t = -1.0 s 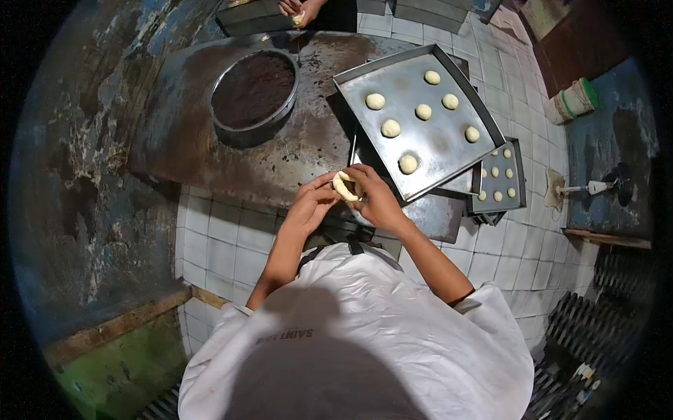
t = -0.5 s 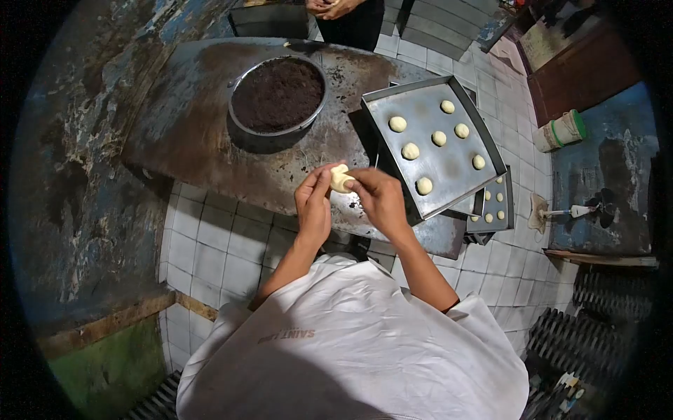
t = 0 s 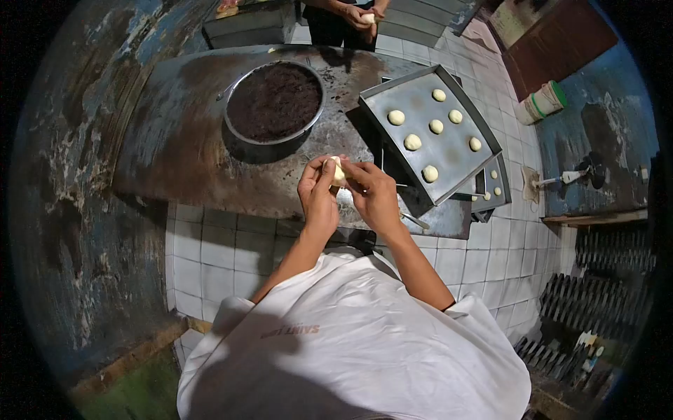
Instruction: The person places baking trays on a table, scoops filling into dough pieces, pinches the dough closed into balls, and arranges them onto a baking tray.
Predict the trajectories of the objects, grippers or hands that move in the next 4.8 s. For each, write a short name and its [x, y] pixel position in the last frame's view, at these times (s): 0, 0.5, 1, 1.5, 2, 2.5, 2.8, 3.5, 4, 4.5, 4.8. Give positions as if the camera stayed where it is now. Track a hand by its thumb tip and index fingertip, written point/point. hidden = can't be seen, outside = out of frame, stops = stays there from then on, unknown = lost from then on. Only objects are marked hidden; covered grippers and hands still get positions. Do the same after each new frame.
filled dough ball: [336, 171] [349, 180] [378, 188] [435, 167] [472, 176] [502, 184] stops
metal baking tray with rows of buns: [431, 131] [431, 131] [431, 131] [431, 131] [431, 131] [442, 117] [496, 168] stops
pale dough piece: hidden hidden hidden hidden hidden [440, 156] [434, 158] [463, 166] [395, 186] [286, 184] [246, 183]
metal spoon: [414, 219] [414, 219] [414, 219] [414, 219] [414, 219] [414, 219] [414, 219] [414, 219] [406, 213] [340, 155] [294, 119]
left hand: [329, 163]/[332, 155] [342, 160]/[351, 161] [411, 160]/[419, 166] [398, 174]/[401, 171] [328, 227]/[328, 222] [312, 236]/[312, 232] [338, 199]/[339, 195] [463, 162]/[458, 156] [376, 176]/[392, 175] [267, 177]/[277, 176] [231, 184]/[240, 180]
right hand: [346, 184]/[344, 167] [351, 174]/[355, 168] [414, 171]/[416, 165] [461, 161]/[464, 150] [447, 138]/[457, 129] [493, 129]/[483, 134] [435, 169]/[437, 166] [473, 157]/[462, 161] [412, 216]/[417, 207] [338, 121]/[329, 116] [304, 116]/[309, 113]

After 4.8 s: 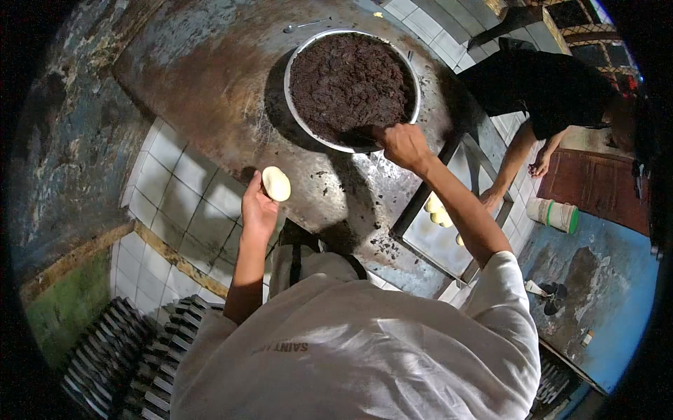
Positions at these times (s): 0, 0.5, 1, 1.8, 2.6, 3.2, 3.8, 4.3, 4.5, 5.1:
pale dough piece: [276, 184] [354, 190] [422, 258] [436, 282] [425, 250] [411, 248] [396, 232] [415, 248] [422, 252] [440, 291]
metal spoon: [368, 133] [379, 180] [427, 269] hidden hidden [413, 280] stops
left hand: [256, 172]/[267, 169] [340, 174]/[353, 172] [423, 251]/[434, 249] [452, 282]/[454, 278] [440, 284]/[448, 265] [432, 274]/[438, 269] [402, 256]/[413, 247] [442, 274]/[449, 274] [446, 263]/[448, 264] [470, 302]/[469, 298]
right hand: [383, 141]/[389, 141] [401, 200]/[407, 200] [431, 289]/[432, 290] [469, 287]/[451, 272] [431, 290]/[446, 270] [415, 294]/[438, 280] [409, 281]/[416, 269] [439, 281]/[442, 275] [446, 292]/[452, 281] [458, 308]/[455, 295]

